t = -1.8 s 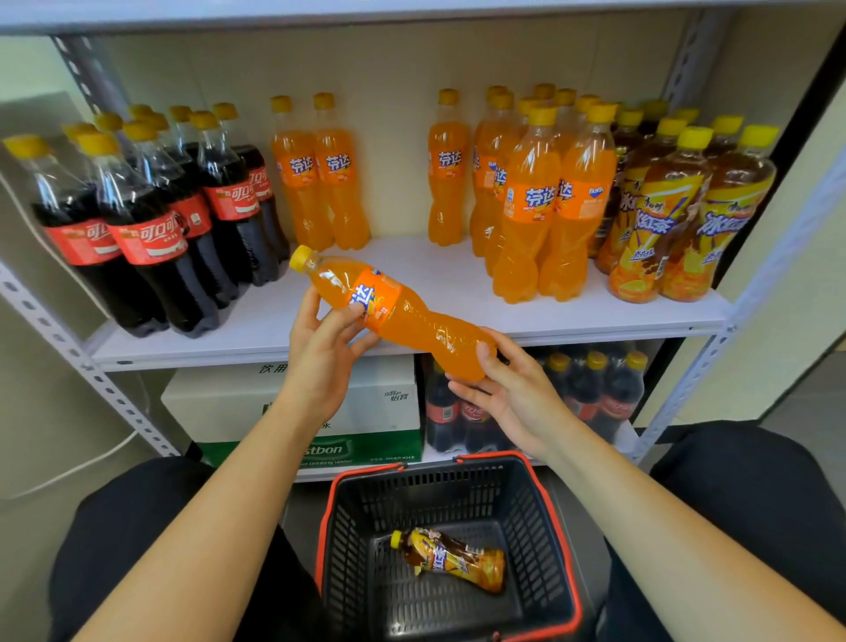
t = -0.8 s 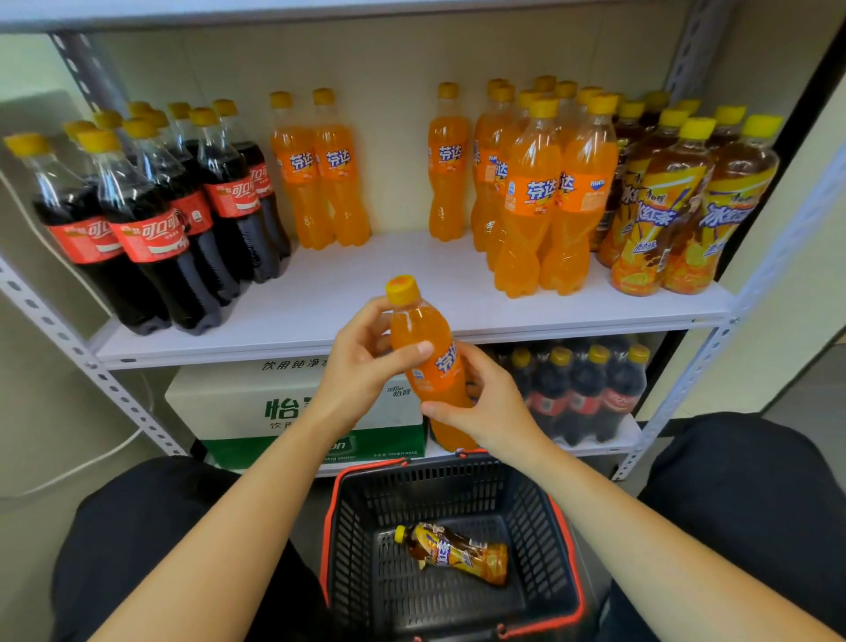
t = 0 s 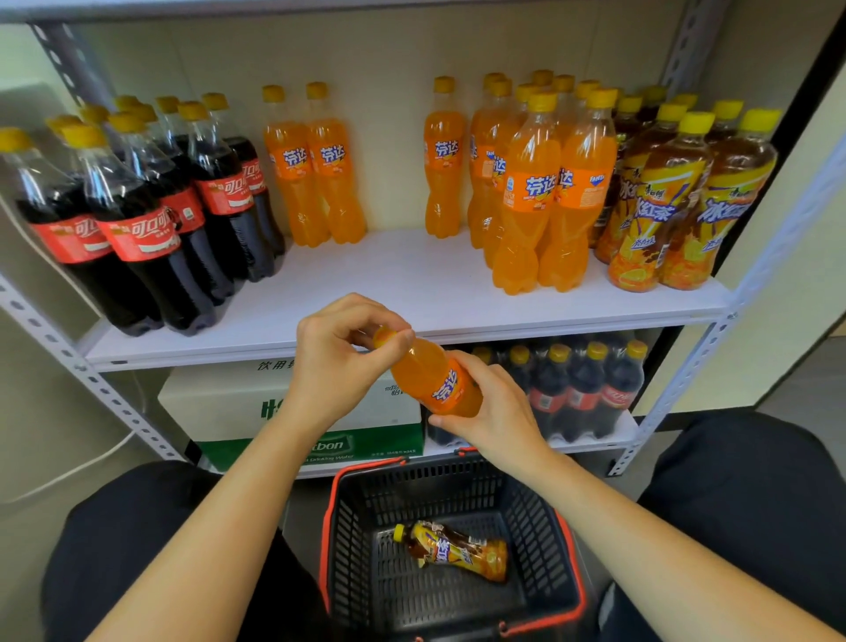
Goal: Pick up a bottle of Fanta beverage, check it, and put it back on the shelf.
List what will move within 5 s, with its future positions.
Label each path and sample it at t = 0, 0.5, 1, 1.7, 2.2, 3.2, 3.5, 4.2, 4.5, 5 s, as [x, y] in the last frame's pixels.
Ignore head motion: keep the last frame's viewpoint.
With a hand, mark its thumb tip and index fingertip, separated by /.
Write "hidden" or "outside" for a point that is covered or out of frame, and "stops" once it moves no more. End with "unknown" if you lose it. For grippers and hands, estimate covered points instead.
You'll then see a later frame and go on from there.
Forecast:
orange Fanta bottle: [434, 379] [443, 376] [467, 356] [512, 321] [509, 321] [460, 228] [433, 201] [440, 182] [443, 169] [443, 169]
orange Fanta bottle: [333, 167] [333, 167] [333, 167] [333, 167] [333, 167] [333, 167] [333, 167] [336, 166] [354, 169] [359, 197]
left hand: [407, 333]/[409, 334] [401, 323]/[406, 304] [428, 360]/[439, 329] [462, 393]/[463, 333] [454, 406]/[466, 336] [405, 306]/[410, 281] [336, 246]/[338, 241] [359, 219]/[331, 200] [371, 219]/[346, 208] [378, 254]/[366, 231]
right hand: [424, 419]/[445, 349] [430, 412]/[445, 341] [453, 375]/[466, 330] [507, 330]/[505, 312] [505, 332]/[513, 302] [444, 274]/[488, 205] [426, 246]/[465, 184] [432, 234]/[444, 220] [438, 221]/[452, 213] [436, 252]/[451, 221]

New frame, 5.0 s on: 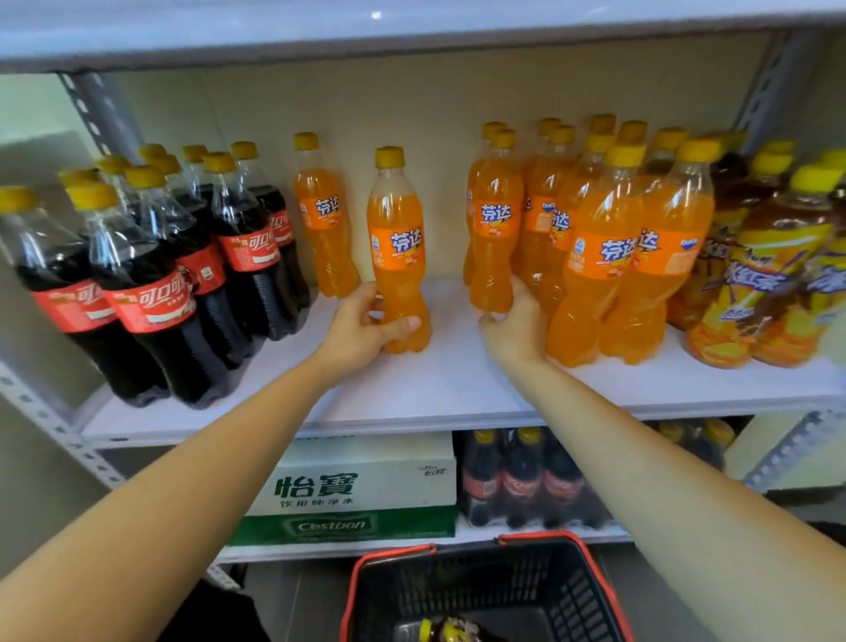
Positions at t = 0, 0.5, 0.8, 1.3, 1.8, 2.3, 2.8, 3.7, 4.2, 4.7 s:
orange Fanta bottle: [398, 254] [443, 329] [475, 397] [448, 432] [450, 408] [448, 403] [451, 405] [439, 417] [506, 494] [517, 527]
left hand: [415, 316]/[401, 287] [456, 385]/[439, 337] [432, 380]/[451, 361] [404, 392]/[405, 373] [394, 391]/[389, 362] [386, 389]/[379, 343] [380, 385]/[385, 348] [391, 382]/[370, 352] [492, 464]/[470, 394] [472, 455]/[474, 430]
right hand: [479, 312]/[497, 277] [440, 453]/[468, 372] [468, 500]/[498, 420] [494, 509]/[503, 444] [544, 462]/[534, 411] [550, 451]/[535, 407] [546, 451]/[541, 401] [532, 458]/[516, 419] [478, 515]/[497, 416] [479, 540]/[494, 442]

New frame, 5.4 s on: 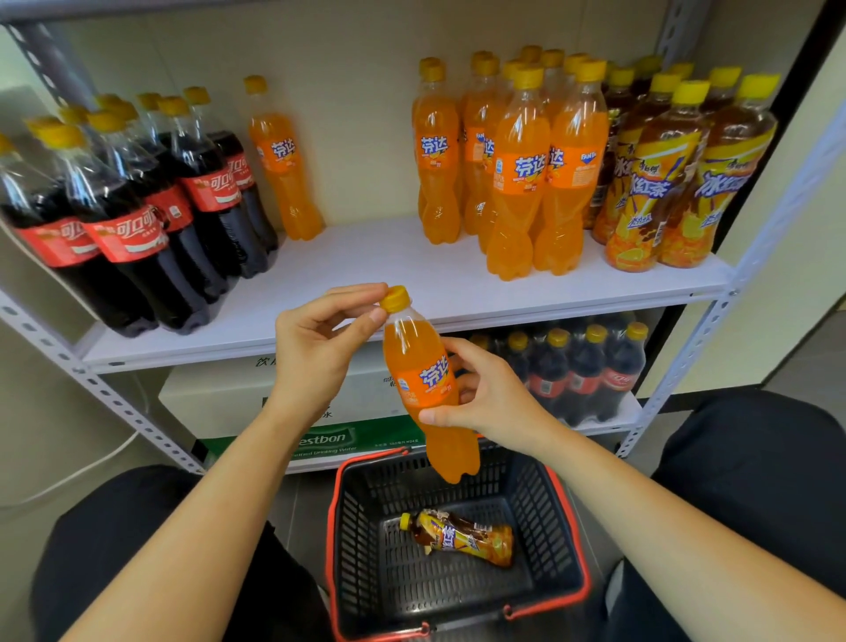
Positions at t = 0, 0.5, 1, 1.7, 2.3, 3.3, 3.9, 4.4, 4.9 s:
orange Fanta bottle: [428, 385] [454, 355] [501, 317] [493, 314] [490, 283] [441, 174] stops
orange Fanta bottle: [283, 161] [283, 161] [283, 161] [283, 161] [283, 161] [279, 156] [309, 171] [345, 217] [392, 294]
left hand: [382, 310]/[381, 287] [433, 369]/[424, 296] [464, 415]/[466, 336] [454, 384]/[450, 305] [417, 360]/[435, 320] [322, 213]/[273, 185] [341, 232]/[319, 209] [392, 287]/[380, 254] [371, 292]/[371, 267]
right hand: [417, 410]/[423, 341] [446, 362]/[455, 314] [507, 299]/[502, 293] [505, 302]/[502, 292] [484, 303]/[508, 256] [426, 233]/[456, 198] [424, 251]/[453, 212] [387, 330]/[411, 270] [448, 372]/[458, 329]

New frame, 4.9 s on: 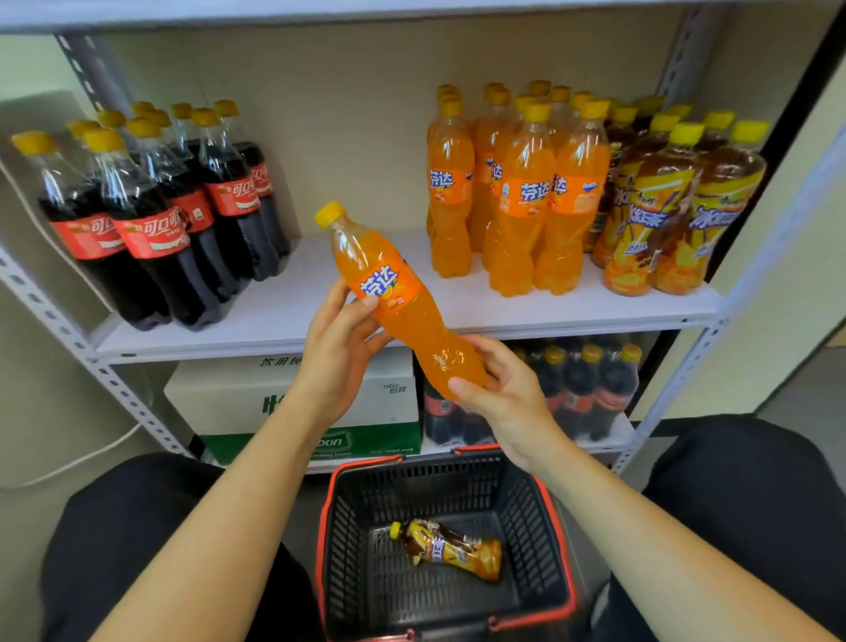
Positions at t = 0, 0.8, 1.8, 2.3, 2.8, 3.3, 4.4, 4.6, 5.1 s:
orange Fanta bottle: [400, 302] [388, 321] [382, 322] [416, 346] [442, 375] [437, 386] [495, 350] [512, 343] [501, 332]
left hand: [379, 300]/[380, 277] [361, 322]/[350, 306] [388, 332]/[359, 295] [425, 355]/[398, 310] [417, 342]/[401, 299] [378, 323]/[397, 320] [454, 424]/[461, 345] [466, 432]/[475, 359] [465, 393]/[458, 320]
right hand: [447, 380]/[459, 340] [477, 356]/[462, 339] [477, 347]/[448, 351] [421, 399]/[436, 342] [435, 416]/[453, 350] [438, 423]/[452, 356] [483, 363]/[482, 339] [503, 343]/[498, 330] [509, 336]/[496, 325]

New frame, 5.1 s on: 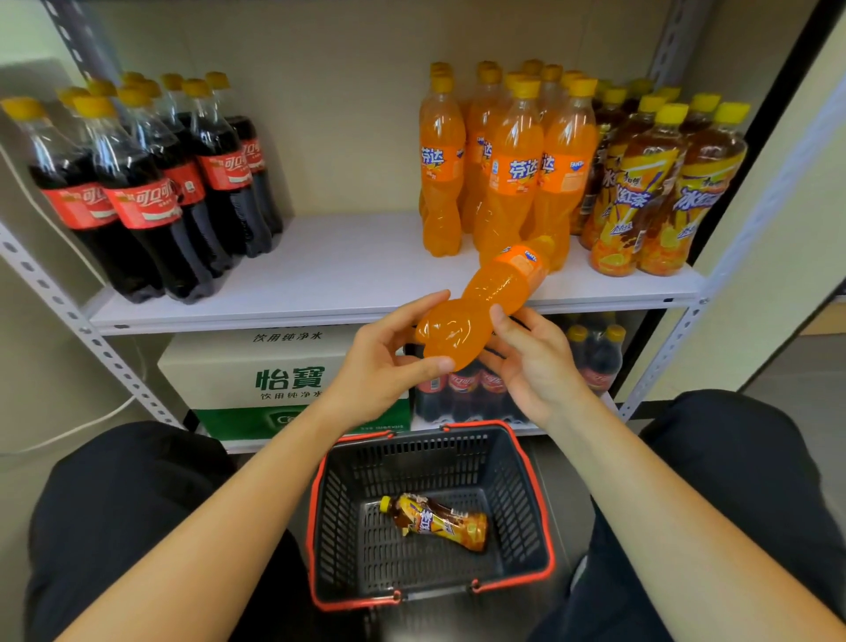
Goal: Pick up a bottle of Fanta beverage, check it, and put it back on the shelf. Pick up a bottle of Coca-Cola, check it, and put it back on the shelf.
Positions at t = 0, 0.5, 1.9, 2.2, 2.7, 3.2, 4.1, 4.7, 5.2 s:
orange Fanta bottle: [485, 300] [477, 274] [456, 182] stops
Coca-Cola bottle: [227, 171] [227, 171] [258, 173] [313, 193] [407, 251] [422, 283] [402, 284] [394, 280] [393, 290]
left hand: [450, 360]/[445, 291] [414, 336]/[427, 320] [287, 221]/[252, 210] [338, 247]/[315, 217] [425, 293]/[419, 272] [405, 283]/[410, 259] [362, 271]/[364, 264] [364, 281]/[353, 238] [368, 275]/[358, 252]
right hand: [494, 308]/[482, 299] [468, 311]/[486, 265] [442, 251]/[468, 219] [434, 268]/[455, 237] [417, 328]/[431, 283] [434, 345]/[442, 304] [474, 319]/[465, 304] [478, 310]/[452, 315] [464, 323]/[449, 323]

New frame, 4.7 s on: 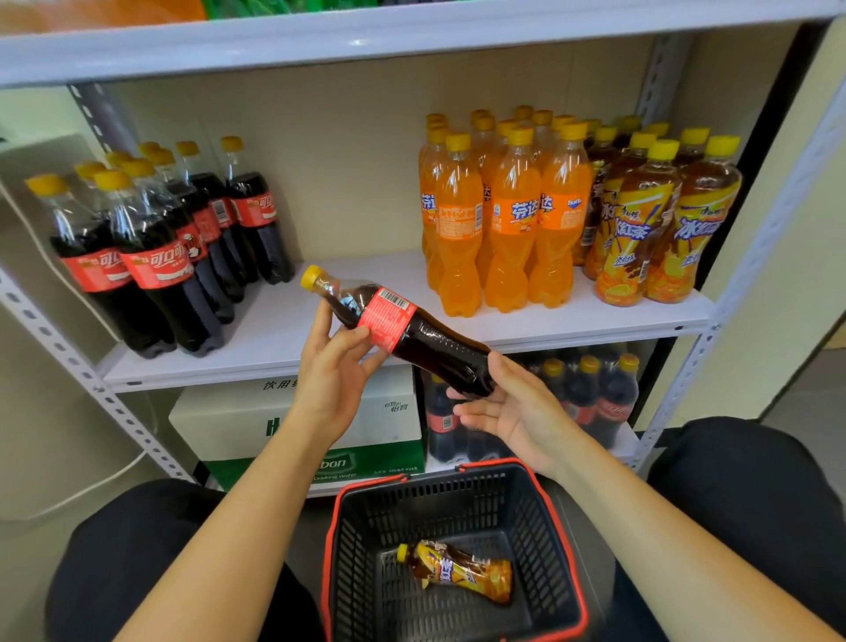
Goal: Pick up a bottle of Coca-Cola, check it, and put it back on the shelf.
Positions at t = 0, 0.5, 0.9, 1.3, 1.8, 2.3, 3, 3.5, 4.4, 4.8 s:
Coca-Cola bottle: [402, 331] [403, 341] [445, 382] [449, 398] [444, 398] [470, 364] [506, 336] [514, 336] [398, 245] [385, 221]
left hand: [371, 329]/[359, 287] [375, 324]/[365, 300] [437, 359]/[427, 330] [433, 364]/[428, 336] [399, 334]/[421, 326] [437, 386]/[439, 337] [455, 383]/[450, 328] [447, 366]/[447, 323] [312, 302]/[305, 286] [294, 267]/[243, 237]
right hand: [487, 353]/[461, 357] [474, 366]/[458, 364] [431, 420]/[445, 350] [439, 435]/[447, 366] [436, 438]/[443, 367] [450, 396]/[463, 349] [510, 344]/[494, 332] [519, 334]/[503, 328] [387, 294]/[408, 230] [375, 258]/[396, 212]

